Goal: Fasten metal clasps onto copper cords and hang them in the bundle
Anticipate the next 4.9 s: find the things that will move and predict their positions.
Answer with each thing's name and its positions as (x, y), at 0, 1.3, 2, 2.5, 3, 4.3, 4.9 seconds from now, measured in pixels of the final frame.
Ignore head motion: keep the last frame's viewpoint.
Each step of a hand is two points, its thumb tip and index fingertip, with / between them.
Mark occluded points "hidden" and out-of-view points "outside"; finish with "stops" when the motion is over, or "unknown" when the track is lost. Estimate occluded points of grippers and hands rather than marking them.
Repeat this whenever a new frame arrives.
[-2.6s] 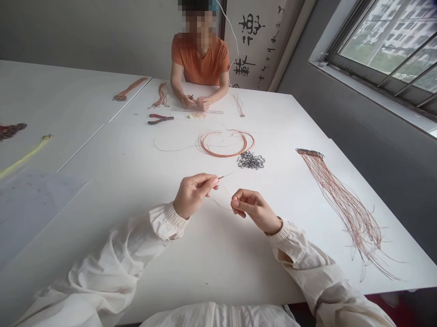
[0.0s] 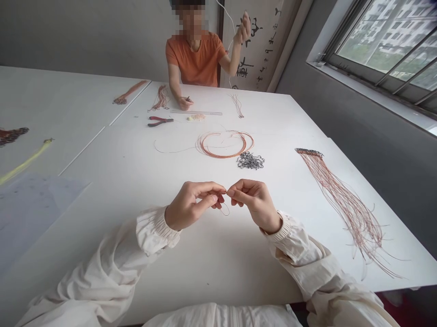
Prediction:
copper cord with metal clasp: (225, 203) (219, 202) (255, 172) (278, 167) (289, 201) (224, 202) (219, 199)
left hand: (218, 198)/(229, 196) (222, 196)/(225, 203) (210, 179)/(211, 187) (208, 176)/(210, 184) (213, 184)/(216, 188) (219, 194)/(223, 195) (215, 187)/(216, 194)
right hand: (229, 192)/(231, 198) (227, 194)/(231, 198) (307, 165)/(308, 169) unknown

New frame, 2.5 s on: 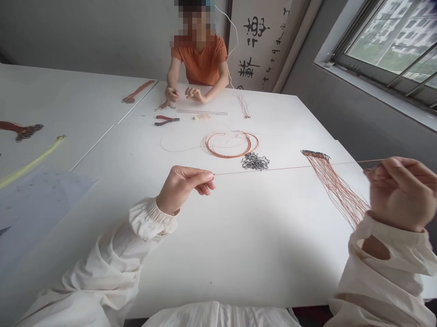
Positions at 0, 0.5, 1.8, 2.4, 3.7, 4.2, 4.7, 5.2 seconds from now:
copper cord with metal clasp: (283, 168) (294, 203) (228, 201) (224, 198) (228, 205) (226, 204) (233, 225) (228, 221)
left hand: (213, 175)/(215, 183) (218, 183)/(221, 188) (223, 193)/(228, 194) (220, 186)/(221, 193) (222, 191)/(227, 190) (223, 194)/(228, 199) (226, 199)/(226, 209) (222, 197)/(223, 205)

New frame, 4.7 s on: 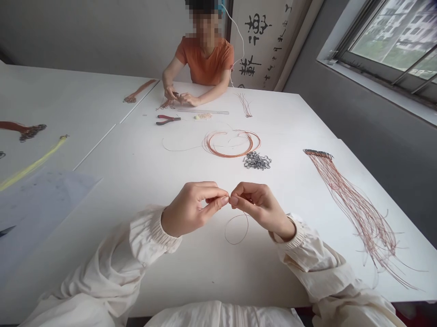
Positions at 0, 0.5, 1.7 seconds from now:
copper cord with metal clasp: (236, 224) (231, 220) (269, 208)
left hand: (229, 199)/(229, 208) (225, 197)/(226, 205) (257, 237)/(259, 239)
right hand: (233, 199)/(234, 206) (238, 200)/(235, 209) (297, 180)/(294, 183)

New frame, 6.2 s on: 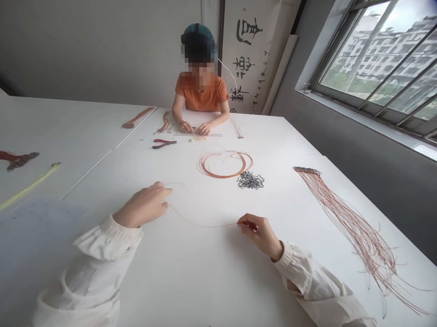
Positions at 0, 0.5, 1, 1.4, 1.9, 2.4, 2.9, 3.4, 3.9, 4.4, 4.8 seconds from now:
thin copper cord: (195, 223) (167, 195) (163, 198) (164, 200) (164, 201) (170, 200) stops
small dark metal clasp: hidden hidden (237, 195) (236, 196) (232, 200) (234, 205) (232, 213) (231, 217) (232, 212) (232, 214) (232, 216)
left hand: (174, 203)/(179, 201) (232, 213)/(235, 220) (226, 208)/(230, 210) (226, 205)/(228, 208) (228, 207)/(231, 209) (231, 211)/(232, 215) (229, 217)/(231, 221) (228, 218)/(229, 223) (230, 213)/(228, 218) (231, 215)/(231, 220) (232, 218)/(230, 223)
right hand: (241, 225)/(238, 229) (238, 212)/(235, 212) (241, 199)/(237, 197) (241, 193)/(238, 193) (239, 201)/(236, 203) (240, 206)/(238, 207) (239, 214)/(236, 217) (237, 217)/(234, 220) (239, 215)/(237, 216) (236, 215)/(235, 218) (236, 217)/(235, 219)

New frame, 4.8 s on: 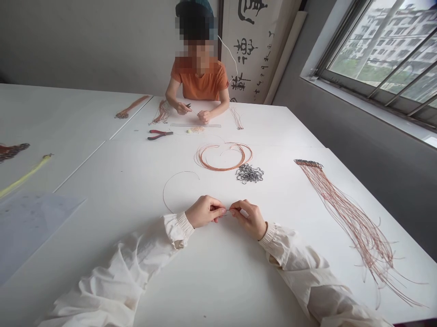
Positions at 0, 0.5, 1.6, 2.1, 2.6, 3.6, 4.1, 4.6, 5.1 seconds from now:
thin copper cord: (163, 195) (163, 195) (163, 195) (206, 204) (248, 231) (231, 275) (230, 274) stops
left hand: (229, 212)/(227, 217) (227, 207)/(225, 213) (228, 207)/(227, 215) (262, 261)/(267, 270) unknown
right hand: (232, 211)/(231, 213) (235, 207)/(235, 210) (238, 204)/(232, 204) (231, 206)/(216, 213) (253, 186)/(253, 183) (231, 218)/(230, 216) (234, 210)/(234, 211) (233, 216)/(232, 218) (233, 219)/(232, 220)

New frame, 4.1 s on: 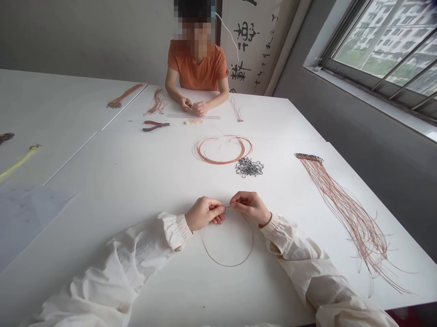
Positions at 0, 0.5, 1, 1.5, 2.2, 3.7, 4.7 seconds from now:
small dark metal clasp: (226, 206) (226, 209) (226, 211) (225, 210) (224, 213) (220, 220) (224, 209)
left hand: (229, 209)/(227, 216) (229, 210)/(227, 217) (226, 212)/(224, 221) (226, 210)/(225, 217) (223, 211)/(225, 217) (222, 216)/(226, 221) (224, 211)/(224, 216)
right hand: (233, 204)/(233, 205) (231, 210)/(231, 212) (232, 213)/(230, 214) (231, 211)/(230, 213) (231, 212)/(229, 214) (230, 215)/(227, 218) (232, 213)/(228, 211)

